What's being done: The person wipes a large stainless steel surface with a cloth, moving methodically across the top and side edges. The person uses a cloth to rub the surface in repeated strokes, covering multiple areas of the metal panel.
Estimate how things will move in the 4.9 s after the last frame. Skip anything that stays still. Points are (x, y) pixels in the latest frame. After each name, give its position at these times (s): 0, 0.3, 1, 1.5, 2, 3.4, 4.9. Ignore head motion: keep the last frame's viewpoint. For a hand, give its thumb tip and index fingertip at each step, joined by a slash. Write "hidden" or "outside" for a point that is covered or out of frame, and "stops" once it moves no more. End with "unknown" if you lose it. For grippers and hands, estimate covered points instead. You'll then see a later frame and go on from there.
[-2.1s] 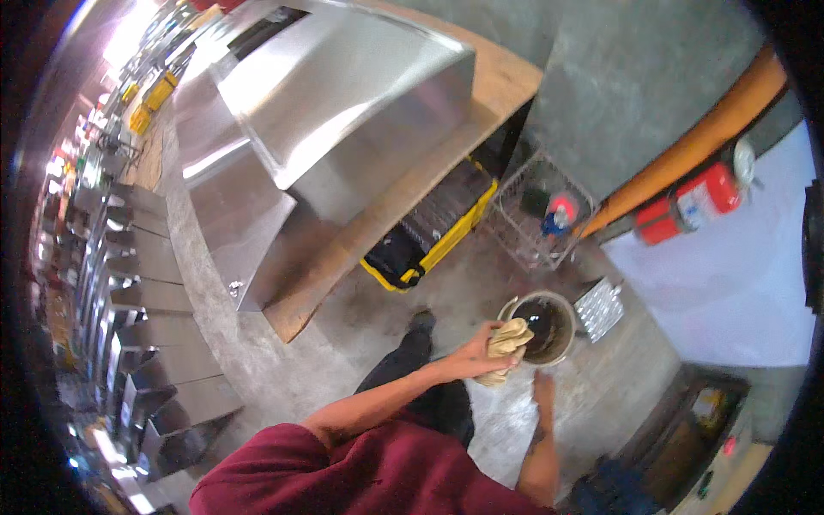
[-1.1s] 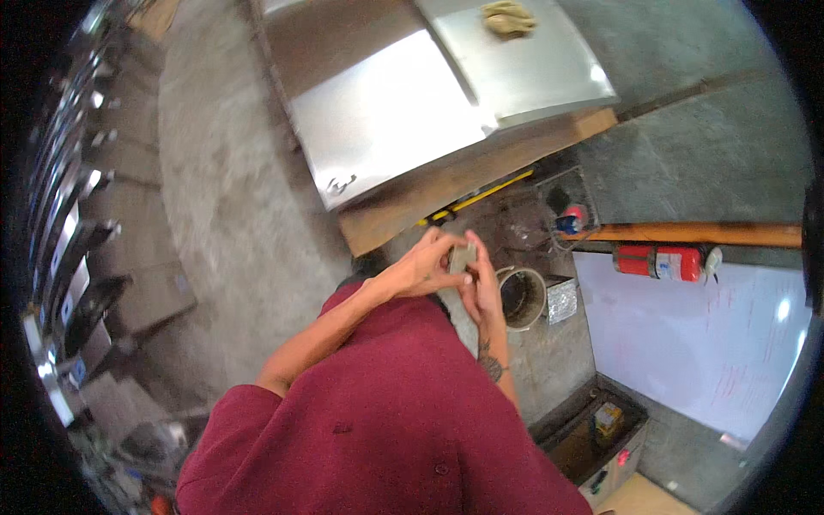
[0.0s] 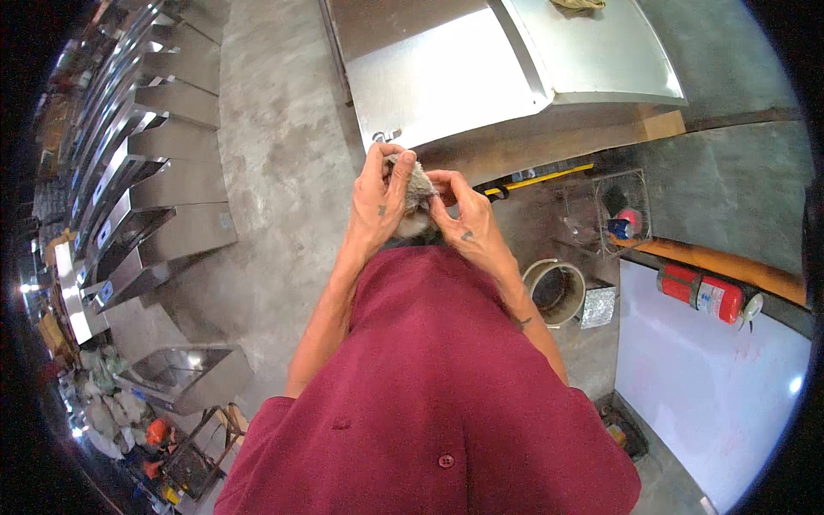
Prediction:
dirty grey rag: (415, 191) (431, 213) (323, 190) (314, 213) (307, 200) (424, 140) (395, 154)
left hand: (410, 153)/(405, 157) (405, 171)/(399, 173) (336, 197)/(339, 190) (291, 214)/(287, 205) (277, 163)/(275, 158) (347, 190)/(350, 178) (342, 173)/(346, 159)
right hand: (427, 198)/(430, 178) (450, 187)/(437, 187) (341, 221)/(354, 192) (341, 189)/(346, 193) (329, 225)/(330, 216) (422, 155)/(423, 141) (393, 175)/(395, 158)

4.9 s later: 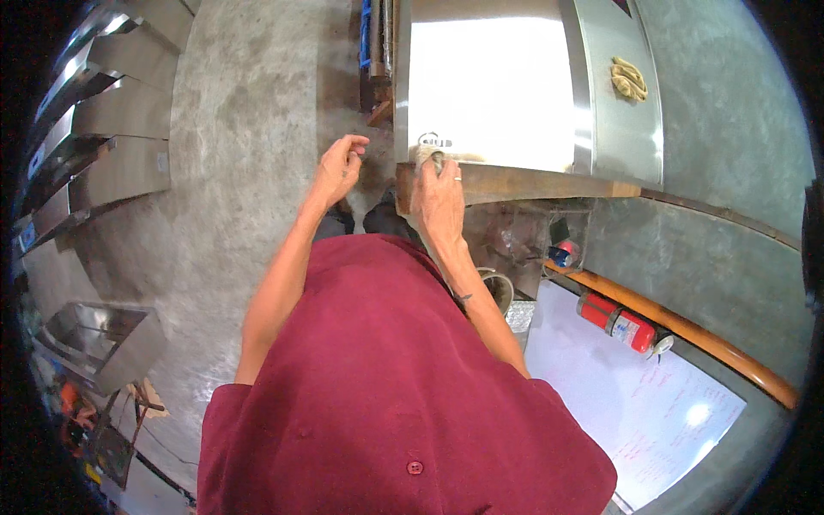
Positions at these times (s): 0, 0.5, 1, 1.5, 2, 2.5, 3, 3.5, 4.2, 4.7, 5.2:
dirty grey rag: (430, 157) (459, 174) (446, 184) (441, 181) (423, 154) (424, 148) (424, 150) (450, 124) (409, 154) (468, 119) (401, 193)
left hand: (355, 155)/(363, 140) (423, 153)/(428, 130) (425, 151)/(428, 130) (428, 140)/(443, 133) (348, 121)/(363, 106) (293, 187)/(304, 169) (295, 195)/(305, 180) (372, 182)/(380, 176) (312, 201)/(320, 194) (325, 189)/(332, 183) (369, 199)/(375, 175)
right hand: (421, 177)/(429, 162) (444, 191)/(455, 180) (432, 203)/(441, 186) (427, 201)/(438, 183) (412, 170)/(422, 157) (417, 168)/(426, 155) (417, 170)/(426, 160) (434, 146)/(454, 129) (422, 176)/(428, 150) (447, 141)/(472, 122) (392, 213)/(407, 182)

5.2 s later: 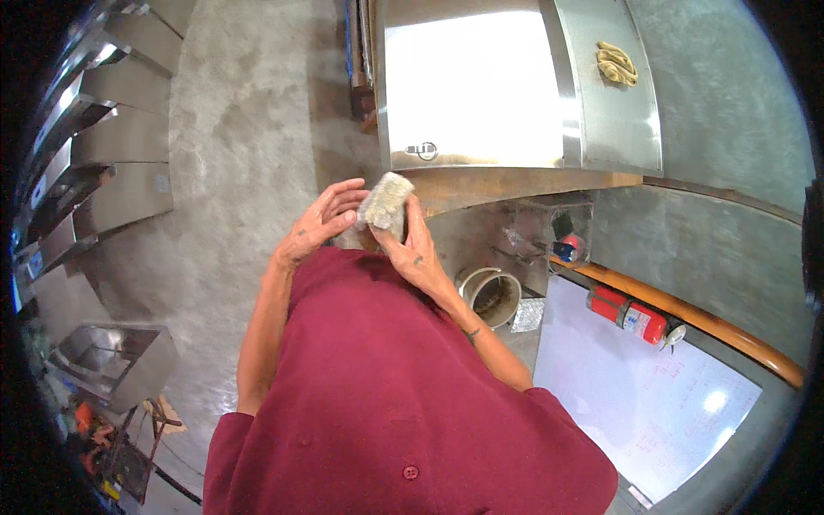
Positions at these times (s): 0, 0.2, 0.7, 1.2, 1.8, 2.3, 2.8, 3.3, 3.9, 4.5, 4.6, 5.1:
dirty grey rag: (385, 203) (362, 185) (271, 104) outside outside outside outside outside outside outside outside outside
left hand: (353, 212)/(359, 187) (352, 202)/(355, 185) (249, 117)/(238, 90) outside outside outside outside outside outside outside outside outside
right hand: (377, 224)/(392, 191) (375, 189)/(373, 176) (291, 73)/(281, 86) outside outside unknown

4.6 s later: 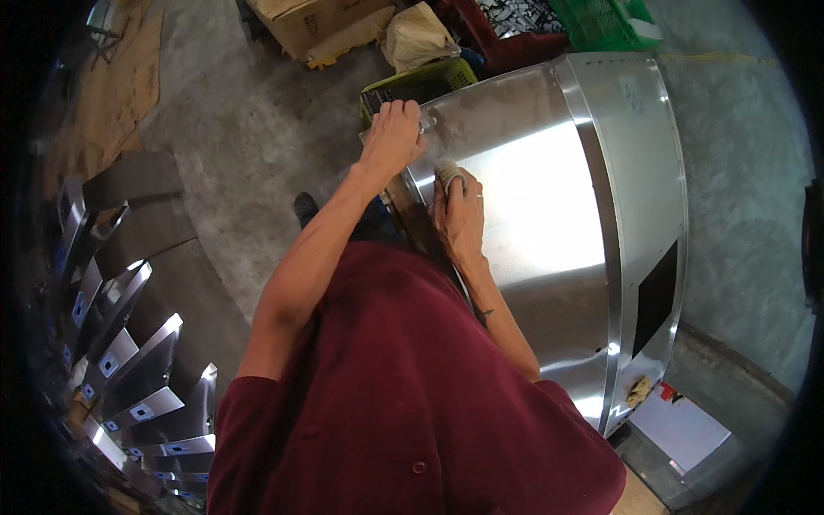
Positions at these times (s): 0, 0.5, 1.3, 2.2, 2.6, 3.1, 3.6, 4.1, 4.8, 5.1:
dirty grey rag: (448, 174) (429, 151) (413, 135) (415, 178) (426, 188) (563, 125) (555, 88) (567, 81) (599, 94) (600, 89)
left hand: (418, 137)/(412, 114) (365, 123)/(371, 102) (323, 196)/(326, 176) (351, 195)/(355, 182) (401, 179)/(407, 167) (463, 107)/(475, 103) (496, 67)/(507, 61) (504, 73)/(514, 65) (498, 77)/(512, 68) (495, 74)/(510, 67)
right hand: (439, 187)/(449, 175) (426, 174)/(425, 154) (414, 150)/(417, 143) (419, 187)/(418, 173) (430, 172)/(431, 162) (550, 123)/(564, 118) (547, 93)/(559, 84) (558, 82)/(570, 80) (603, 98)/(608, 84) (600, 92)/(603, 79)

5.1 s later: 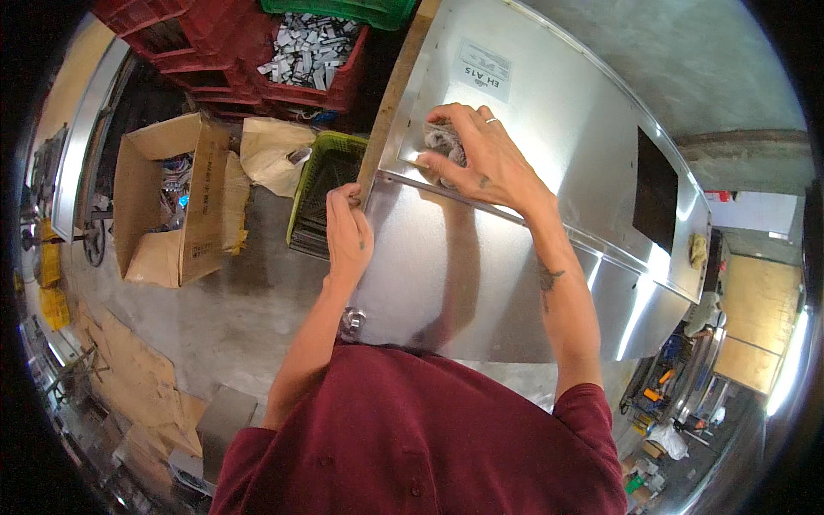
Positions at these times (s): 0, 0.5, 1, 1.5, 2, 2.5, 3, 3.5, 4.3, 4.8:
dirty grey rag: (443, 144) (432, 153) (421, 161) (414, 154) (407, 157) (442, 54) (418, 131) (461, 11) (455, 15) (409, 142)
right hand: (445, 149)/(435, 125) (440, 164)/(424, 151) (430, 176)/(412, 154) (422, 167)/(410, 138) (422, 155)/(404, 132) (440, 53)/(442, 29) (416, 145)/(423, 109) (450, 13)/outside (449, 17)/(453, 3) (413, 153)/(414, 123)

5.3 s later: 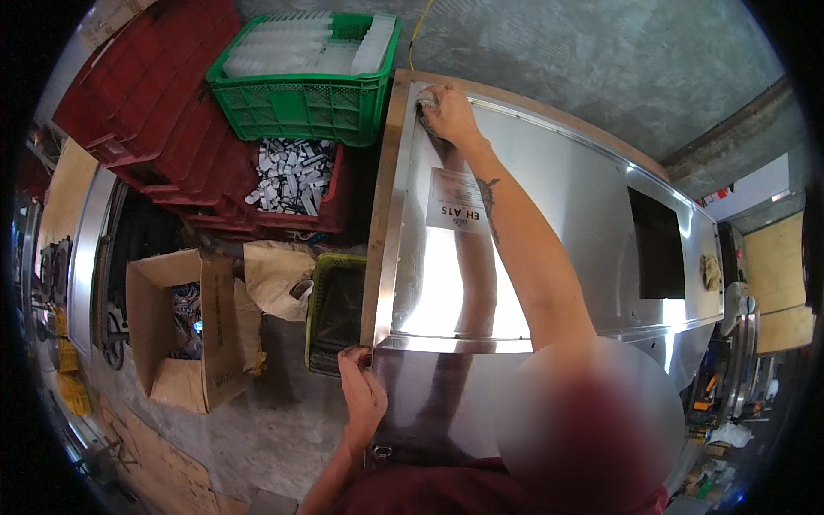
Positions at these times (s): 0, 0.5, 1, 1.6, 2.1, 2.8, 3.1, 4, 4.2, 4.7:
dirty grey rag: (427, 100) (417, 214) (436, 116) (416, 75) (423, 77) (419, 81) (443, 89) (557, 330) (559, 423) (575, 486)
left hand: (362, 370)/(364, 351) (363, 370)/(364, 353) (366, 369)/(367, 352) (368, 370)/(370, 357) (369, 377)/(370, 358) (363, 371)/(365, 356) (360, 372)/(363, 355) (362, 353)/(361, 339) (355, 361)/(349, 348) (579, 475)/(574, 469)
right hand: (425, 110)/(426, 91) (421, 223)/(416, 193) (428, 120)/(428, 103) (407, 81)/(417, 77) (419, 82)/(419, 67) (421, 88)/(420, 74) (444, 94)/(445, 80) (586, 315)/(580, 308) (588, 407)/(582, 399) (588, 486)/(583, 471)

